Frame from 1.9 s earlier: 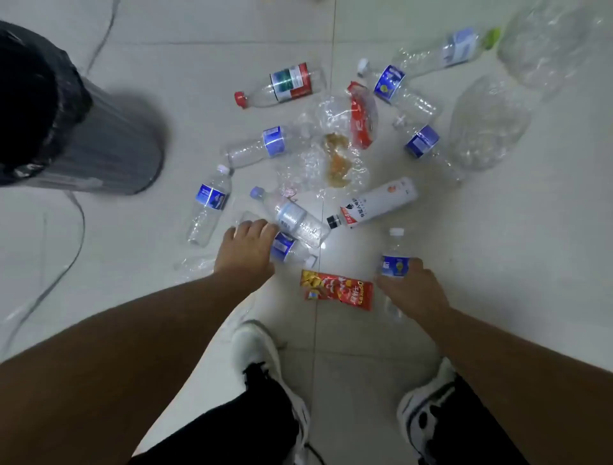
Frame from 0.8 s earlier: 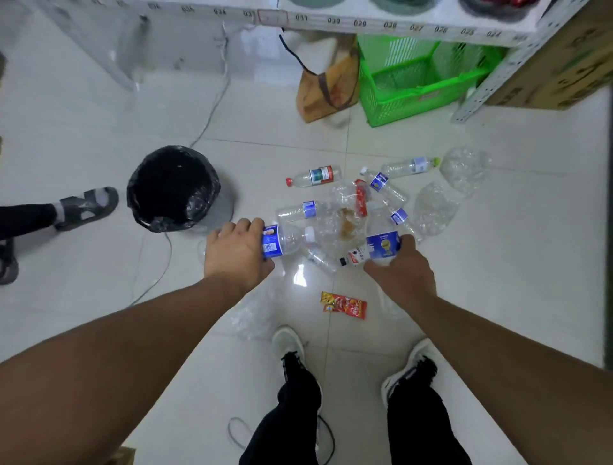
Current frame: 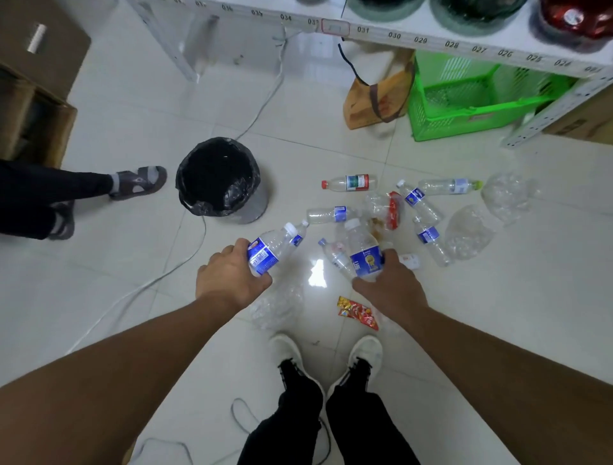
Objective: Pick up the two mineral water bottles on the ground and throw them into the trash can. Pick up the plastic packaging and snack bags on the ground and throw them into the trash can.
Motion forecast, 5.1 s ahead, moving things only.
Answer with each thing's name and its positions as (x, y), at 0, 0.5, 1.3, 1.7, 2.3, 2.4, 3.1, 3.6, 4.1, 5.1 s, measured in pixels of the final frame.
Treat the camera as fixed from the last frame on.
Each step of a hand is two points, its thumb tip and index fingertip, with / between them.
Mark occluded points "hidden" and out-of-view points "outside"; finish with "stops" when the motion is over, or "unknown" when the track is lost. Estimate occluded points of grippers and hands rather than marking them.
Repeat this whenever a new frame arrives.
clear water bottle with blue label: (255, 262) (221, 234) (168, 208) (175, 198) (201, 186) (226, 199) stops
clear water bottle with blue label: (370, 269) (344, 246) (286, 243) (283, 233) (241, 204) (241, 187) stops
red and yellow snack bag: (357, 313) (357, 313) (357, 313) (357, 313) (357, 313) (357, 313) (357, 313) (357, 313) (337, 319) (326, 267)
thin clear plastic bag: (278, 307) (278, 307) (278, 307) (278, 307) (278, 307) (278, 307) (278, 307) (278, 307) (285, 300) (265, 223)
left hand: (267, 274)/(249, 254) (225, 239)/(210, 223) (154, 210)/(142, 197) (167, 196)/(156, 190) (183, 171)/(173, 164) (178, 175)/(173, 164) (253, 259)/(255, 234) (288, 320)/(289, 287) (277, 306)/(284, 304) (269, 233)/(266, 223)
right hand: (354, 280)/(373, 266) (305, 246)/(328, 233) (226, 227)/(249, 222) (228, 217)/(253, 211) (200, 177)/(239, 190) (209, 183)/(246, 198) (293, 293)/(324, 303) (333, 304)/(357, 298) (335, 317)/(344, 318) (317, 265)/(334, 266)

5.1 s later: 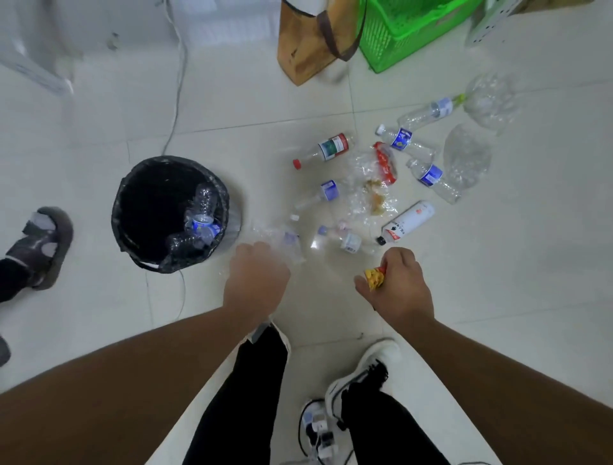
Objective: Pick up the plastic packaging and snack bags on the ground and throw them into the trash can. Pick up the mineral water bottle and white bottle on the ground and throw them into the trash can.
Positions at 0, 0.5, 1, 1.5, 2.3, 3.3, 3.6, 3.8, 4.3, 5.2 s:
red and yellow snack bag: (375, 277) (346, 248) (349, 262) (450, 236) (222, 204) (175, 215) (169, 207) (170, 211) (181, 211) hidden
thin clear plastic bag: (268, 251) (280, 243) (288, 245) (293, 219) (136, 226) (161, 218) (166, 217) (163, 220) (158, 215) (158, 215)
clear water bottle with blue label: (288, 240) (288, 240) (294, 249) (309, 219) (113, 224) hidden hidden hidden hidden hidden
clear bottle with pale blue cap: (347, 241) (347, 241) (348, 250) (441, 219) (217, 227) hidden hidden hidden hidden hidden
left hand: (283, 263)/(269, 251) (294, 252)/(279, 243) (305, 265)/(289, 251) (329, 244)/(308, 225) (133, 244)/(104, 234) (116, 237)/(114, 230) (123, 241)/(119, 233) (118, 242)/(113, 235) (159, 238)/(152, 222) (366, 204)/(346, 188)
right hand: (362, 278)/(384, 271) (340, 252)/(353, 237) (345, 267)/(356, 244) (438, 244)/(457, 207) (181, 227)/(216, 201) (160, 221)/(166, 219) (143, 219)/(150, 207) (131, 229)/(169, 197) (214, 221)/(247, 187) (458, 212)/(475, 208)

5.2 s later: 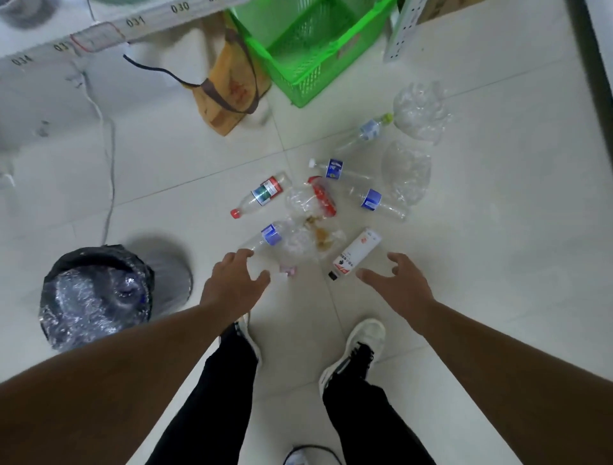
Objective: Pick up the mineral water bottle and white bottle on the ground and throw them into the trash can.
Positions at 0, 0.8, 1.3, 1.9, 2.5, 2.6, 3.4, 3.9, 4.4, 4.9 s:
clear water bottle with blue label: (265, 238) (258, 245) (286, 245) (277, 249) (205, 261) (207, 259) (217, 240) (143, 268) (40, 322) (78, 304)
white bottle with black cap: (355, 253) (368, 268) (370, 257) (353, 251) (329, 246) (324, 240) (339, 210) (289, 229) (221, 268) (136, 299)
clear wrapper with brown stain: (314, 236) (314, 236) (314, 236) (287, 253) (228, 259) (225, 255) (232, 243) (160, 271) (67, 309) (84, 333)
clear wrapper with red strip: (316, 197) (316, 197) (316, 197) (316, 197) (316, 197) (316, 197) (313, 221) (247, 237) (170, 279) (102, 312)
left hand: (268, 271)/(253, 253) (266, 259)/(251, 245) (293, 262)/(281, 239) (281, 266)/(274, 248) (214, 276)/(199, 260) (216, 271)/(201, 258) (230, 245)/(211, 231) (141, 286)/(120, 270) (42, 335)/outside (36, 326)/(39, 314)
right hand: (357, 268)/(387, 251) (350, 257)/(376, 262) (349, 250)/(375, 248) (335, 252)/(358, 241) (300, 243)/(332, 228) (296, 237)/(327, 222) (309, 214)/(330, 194) (232, 235)/(264, 213) (123, 291)/(182, 258) (37, 320)/(94, 296)

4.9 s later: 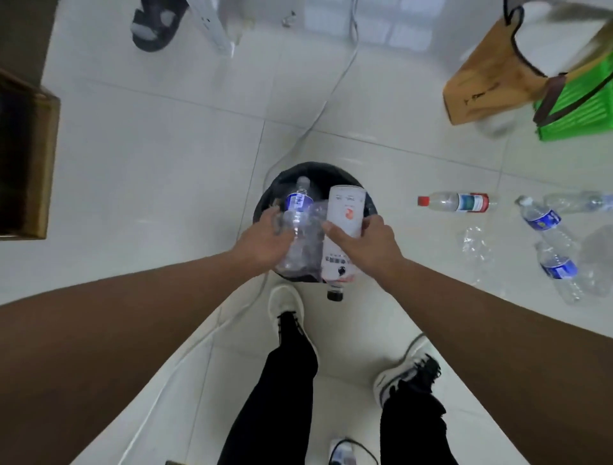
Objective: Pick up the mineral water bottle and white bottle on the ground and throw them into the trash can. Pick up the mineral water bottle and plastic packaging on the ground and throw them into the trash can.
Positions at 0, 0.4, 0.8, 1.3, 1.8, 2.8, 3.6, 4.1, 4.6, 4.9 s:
white bottle with black cap: (342, 238) (318, 211) stops
clear wrapper with red strip: (321, 235) (346, 238) stops
water bottle with red cap: (460, 202) (460, 202) (460, 202) (460, 202) (460, 202) (516, 210) outside (527, 219) (540, 229) outside
small clear plastic pouch: hidden (490, 297) (490, 297) (490, 297) (490, 297) (569, 308) outside (582, 272) outside outside
clear water bottle with blue label: (561, 272) (561, 272) (561, 272) (561, 272) (561, 272) (561, 272) (561, 272) (564, 273) (597, 293) outside
left hand: (300, 222)/(280, 206) (288, 227)/(276, 206) (367, 261)/(352, 223) (518, 327)/(486, 278) (585, 312)/(558, 267) (513, 230)/(532, 200) outside (540, 236)/(549, 207) (562, 248)/(563, 217) outside
right hand: (325, 221)/(352, 223) (363, 233)/(380, 230) (467, 293)/(483, 284) (598, 395)/(607, 383) outside (577, 314)/(576, 316) outside (585, 274)/(594, 270) (612, 290)/outside outside

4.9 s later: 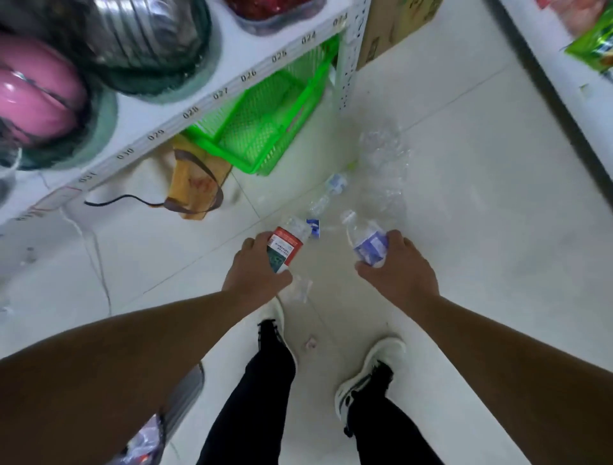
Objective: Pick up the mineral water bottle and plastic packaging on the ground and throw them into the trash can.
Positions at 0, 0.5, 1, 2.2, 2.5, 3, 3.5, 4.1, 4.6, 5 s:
water bottle with red cap: (279, 252) (244, 291) (173, 396) (101, 432) (101, 432) (101, 432) hidden hidden hidden hidden
small clear plastic pouch: (371, 245) (348, 252) (266, 333) (124, 411) (124, 411) (124, 411) hidden hidden hidden hidden
clear water bottle with blue label: (376, 253) (359, 269) (277, 353) (120, 441) (120, 441) (120, 441) hidden hidden hidden hidden
small crinkled clear wrapper: (300, 289) (300, 289) (300, 289) (300, 289) (300, 289) (300, 289) (300, 289) (303, 286) (289, 293) (338, 296)
small pink candy wrapper: (311, 343) (311, 343) (311, 343) (311, 343) (311, 343) (311, 343) (311, 343) (313, 335) (386, 331) (474, 344)
left hand: (290, 275)/(275, 237) (267, 298)/(235, 284) (175, 419)/(152, 399) outside outside/(90, 448) (243, 426)/(224, 388) (294, 360)/(283, 324) (293, 295)/(298, 288) (293, 298)/(295, 300) (330, 292)/(333, 298)
right hand: (358, 266)/(381, 251) (335, 288)/(360, 263) (242, 387)/(269, 351) (108, 463)/(141, 412) (185, 448)/(215, 398) (332, 423)/(356, 379) (336, 400)/(350, 369) (311, 348)/(310, 339) (389, 337)/(383, 336) (473, 346)/(470, 354)

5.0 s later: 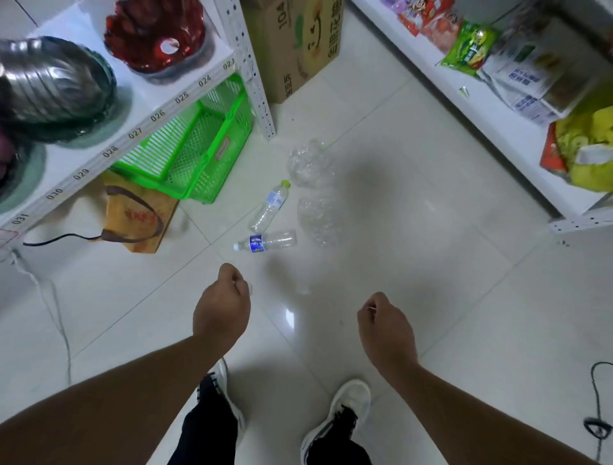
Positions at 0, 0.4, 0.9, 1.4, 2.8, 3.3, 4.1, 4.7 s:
small crinkled clear wrapper: (246, 286) (247, 270) hidden hidden hidden hidden hidden hidden
small pink candy wrapper: (371, 309) (354, 260) (327, 221) (320, 231) (314, 186) (328, 197) (268, 175) (205, 297)
clear water bottle with blue label: (265, 242) (265, 242) (265, 242) (264, 245) (242, 221) (233, 220) (168, 235) (91, 398)
crumpled clear plastic bag: (321, 220) (321, 220) (321, 220) (321, 220) (317, 190) (338, 203) (283, 217) (238, 329)
crumpled clear plastic bag: (312, 165) (312, 165) (312, 165) (312, 165) (312, 165) (336, 188) (275, 197) (223, 301)
left hand: (234, 282)/(238, 287) (257, 263)/(249, 265) (250, 235)/(241, 245) (276, 230)/(266, 256) (256, 224)/(239, 227) (247, 222)/(230, 227) (187, 233)/(176, 245) (96, 389)/(96, 399)
right hand: (369, 311)/(367, 318) (349, 261)/(353, 269) (320, 221)/(326, 227) (318, 233)/(320, 231) (311, 187)/(314, 185) (326, 199)/(328, 195) (260, 187)/(258, 165) (193, 319)/(190, 296)

